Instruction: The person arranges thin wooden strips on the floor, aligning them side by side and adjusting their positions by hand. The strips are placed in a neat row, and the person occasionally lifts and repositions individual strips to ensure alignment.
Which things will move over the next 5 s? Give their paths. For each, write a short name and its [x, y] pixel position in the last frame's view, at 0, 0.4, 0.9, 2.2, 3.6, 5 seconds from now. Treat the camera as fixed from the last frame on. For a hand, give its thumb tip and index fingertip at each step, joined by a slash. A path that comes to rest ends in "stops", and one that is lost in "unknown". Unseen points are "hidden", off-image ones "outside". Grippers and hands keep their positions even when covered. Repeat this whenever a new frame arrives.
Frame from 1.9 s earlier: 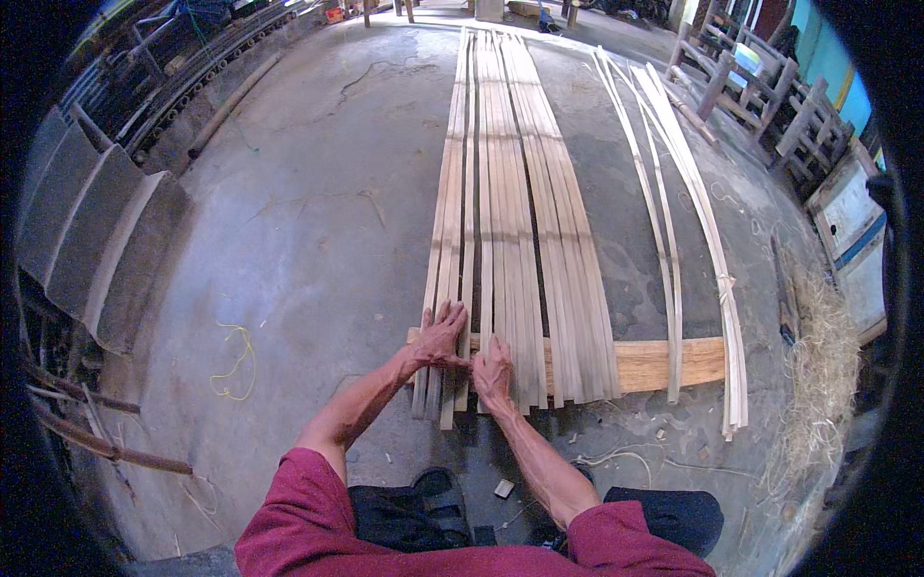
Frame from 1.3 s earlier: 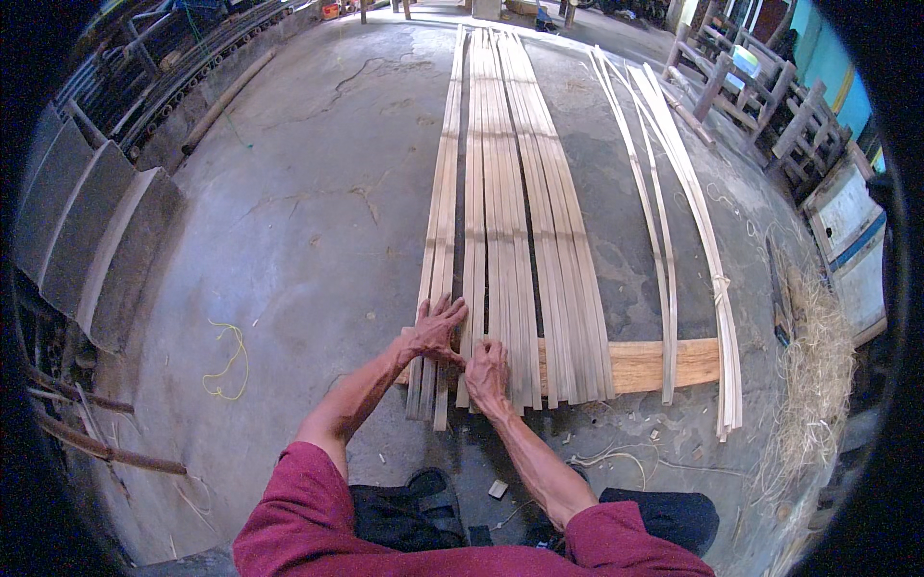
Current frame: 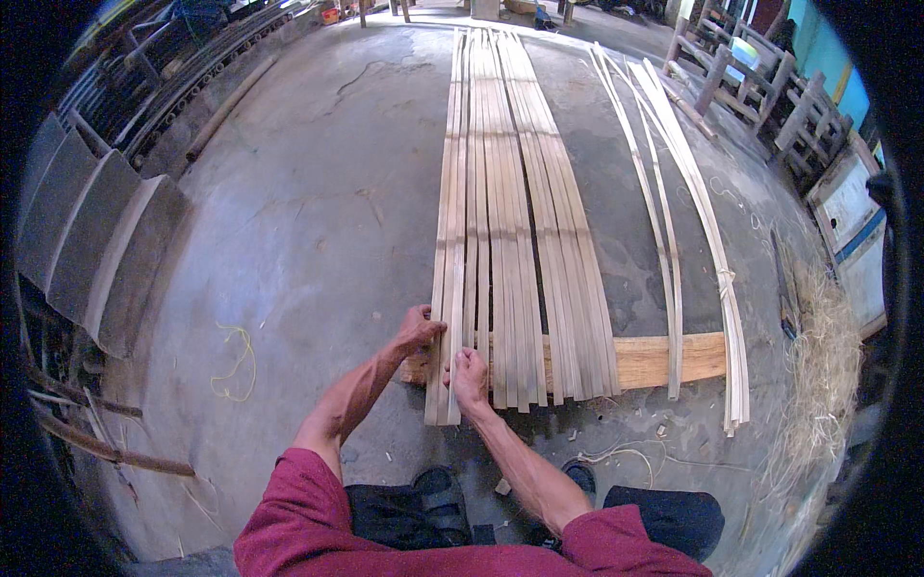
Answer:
left hand: [445, 326]/[441, 314] [444, 321]/[438, 307] [456, 336]/[440, 303] [442, 314]/[440, 293] [437, 293]/[435, 285] [521, 380]/[527, 335]
right hand: [460, 352]/[454, 354] [462, 347]/[458, 344] [463, 319]/[476, 297] [447, 341]/[451, 323] [435, 337]/[440, 322] [543, 317]/[548, 298]

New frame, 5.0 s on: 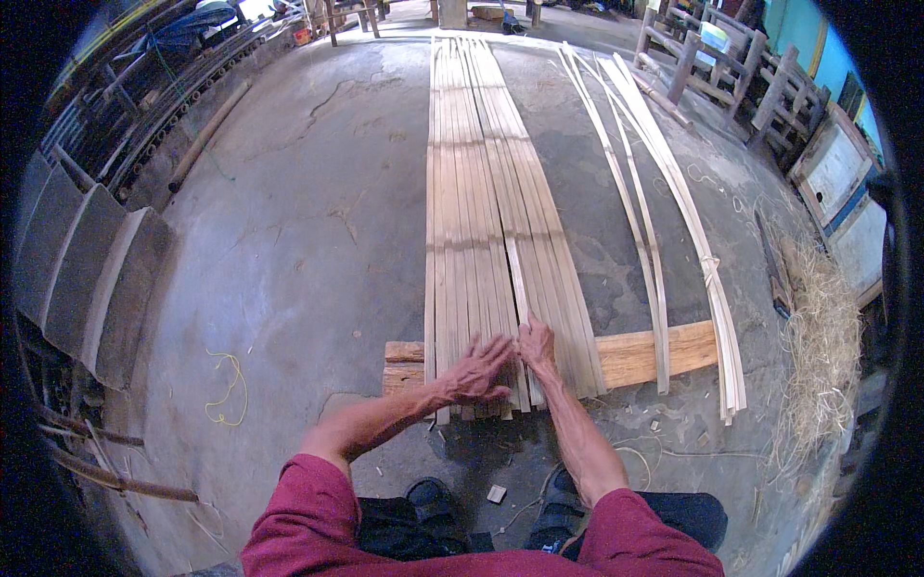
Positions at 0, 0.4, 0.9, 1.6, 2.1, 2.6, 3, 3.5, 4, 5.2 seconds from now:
long pale bamboo strip: [507, 224] [509, 219] [602, 169] [557, 205] [512, 233] [506, 232] [508, 223] [495, 191] [455, 191] [421, 236]
left hand: [505, 391]/[508, 346] [520, 405]/[528, 359] [518, 409]/[527, 359] [524, 417]/[524, 360] [522, 428]/[525, 370] [523, 416]/[520, 368] [525, 416]/[527, 367] [526, 406]/[523, 363] [459, 356]/[446, 321] [424, 324]/[425, 309]
right hand: [524, 326]/[528, 307] [527, 313]/[529, 301] [640, 259]/[633, 250] [563, 308]/[572, 289] [526, 328]/[532, 312] [519, 329]/[521, 326] [526, 325]/[528, 319] [512, 284]/[510, 276] [465, 276]/[464, 267] [475, 309]/[470, 300]

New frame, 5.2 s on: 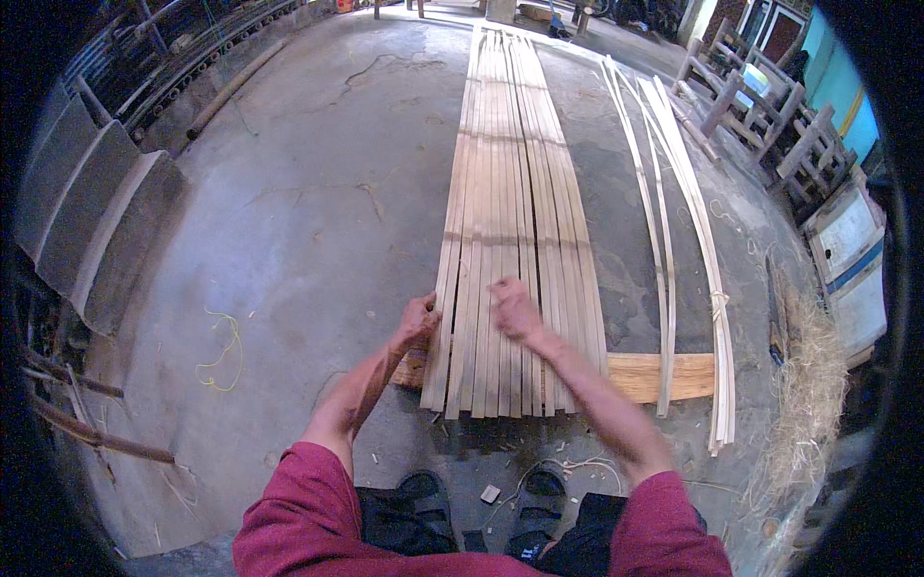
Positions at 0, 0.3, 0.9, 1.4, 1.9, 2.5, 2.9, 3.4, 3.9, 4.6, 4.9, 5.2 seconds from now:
thin pale bamboo strip: [648, 216] [648, 216] [663, 241] [622, 224] [616, 216] [612, 190] [599, 206] [584, 183] [565, 167] [479, 211] stops
left hand: [439, 313]/[441, 298] [443, 312]/[433, 294] [456, 352]/[450, 311] [463, 360]/[455, 319] unknown
right hand: [497, 307]/[494, 297] [616, 338]/[617, 326] [655, 376]/[661, 366] [614, 342]/[613, 338] [618, 336]/[619, 332] [623, 309]/[622, 304] [607, 328]/[607, 322] [591, 306]/[595, 292] [571, 262]/[574, 247] [472, 341]/[481, 322] [464, 351]/[475, 333] [464, 353]/[475, 336]

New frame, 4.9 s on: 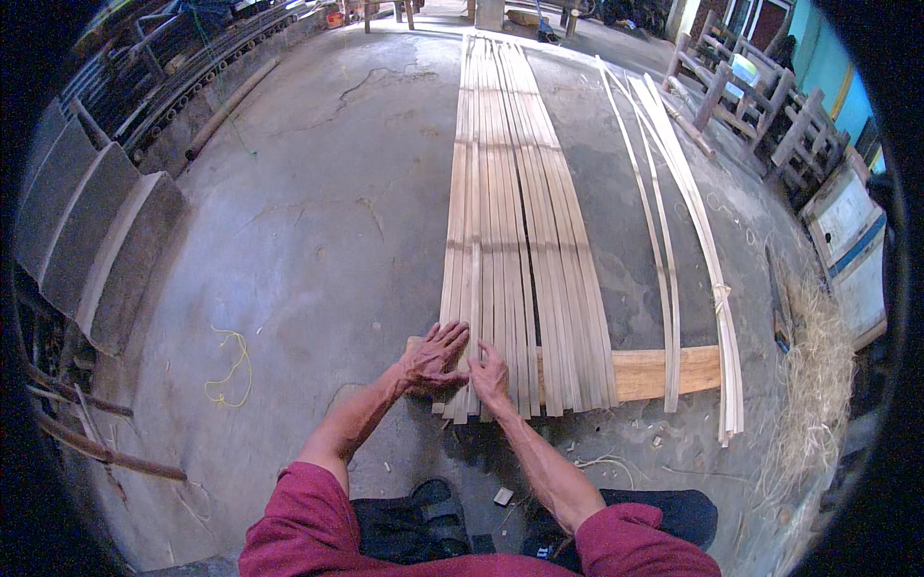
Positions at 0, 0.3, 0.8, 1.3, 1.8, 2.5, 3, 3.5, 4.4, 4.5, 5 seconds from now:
left hand: [467, 380]/[466, 332] [463, 391]/[467, 333] [461, 397]/[465, 335] [462, 401]/[466, 339] [458, 388]/[459, 334] [454, 395]/[463, 342] [447, 395]/[457, 336] unknown

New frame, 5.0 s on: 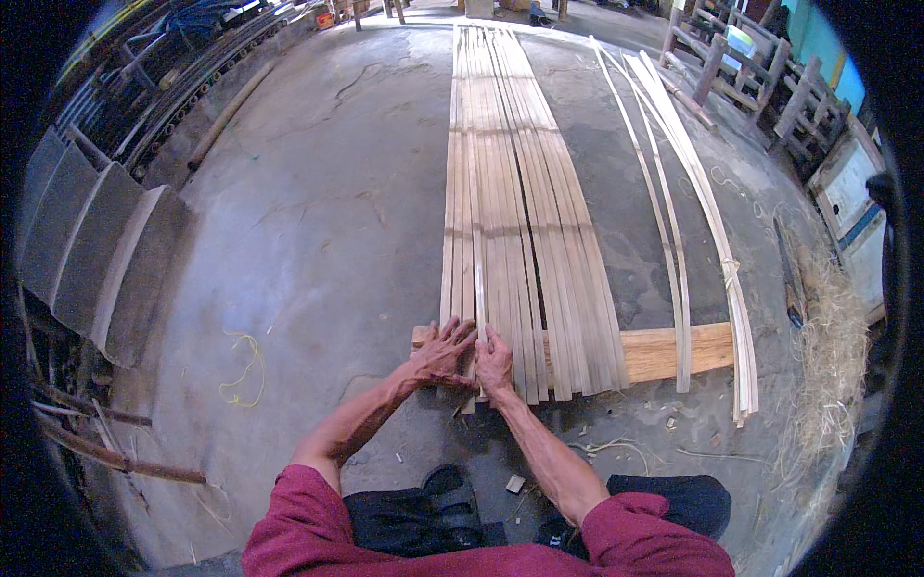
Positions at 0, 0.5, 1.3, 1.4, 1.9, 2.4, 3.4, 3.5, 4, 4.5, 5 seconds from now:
left hand: [470, 388]/[474, 330] [480, 395]/[472, 330] [466, 396]/[463, 398] [460, 395]/[458, 397] [460, 384]/[461, 381] [465, 395]/[463, 394] [462, 394]/[456, 402] [467, 392]/[461, 400] [466, 393]/[460, 397] [469, 389]/[464, 392] [453, 384]/[453, 386]
right hand: [479, 340]/[490, 325] [482, 331]/[493, 316] [468, 354]/[475, 329] [462, 355]/[471, 329] [474, 342]/[481, 318] [477, 344]/[488, 320] [472, 358]/[478, 340] [474, 357]/[479, 342] [480, 358]/[482, 351] [481, 357]/[483, 347] [475, 358]/[482, 337]

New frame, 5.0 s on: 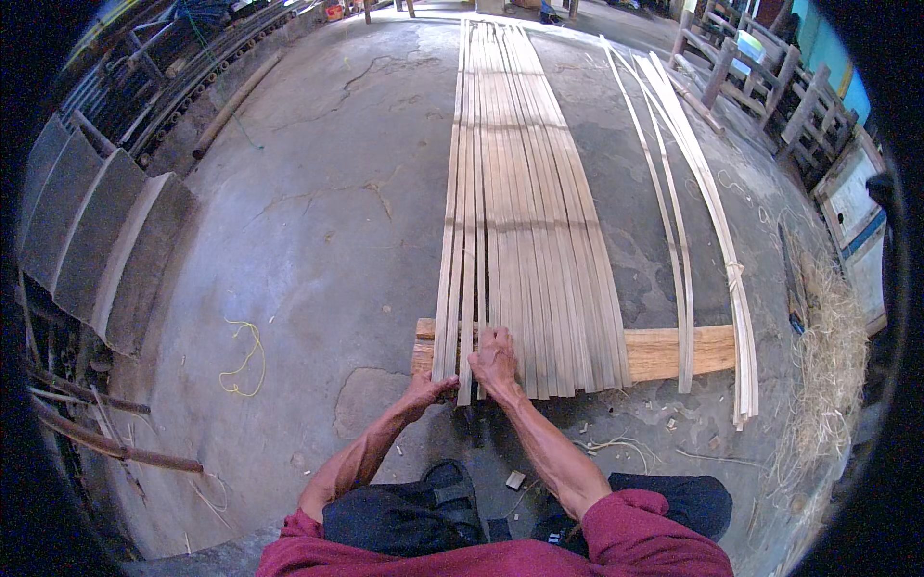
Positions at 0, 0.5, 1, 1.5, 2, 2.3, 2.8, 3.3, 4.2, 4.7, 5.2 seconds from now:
left hand: [456, 377]/[455, 379] [476, 412]/[464, 373] [471, 407]/[477, 377] [479, 407]/[475, 374] [475, 410]/[472, 377] [470, 409]/[469, 375] [470, 411]/[465, 372] [477, 406]/[485, 368] [466, 383]/[465, 362] [463, 379]/[468, 368] [468, 379]/[462, 354]
right hand: [479, 352]/[487, 331] [480, 339]/[490, 317] [480, 337]/[488, 316] [466, 336]/[479, 315] [457, 343]/[466, 322] [459, 343]/[473, 322] [463, 343]/[473, 327] [491, 338]/[501, 321] [486, 339]/[493, 324] stops

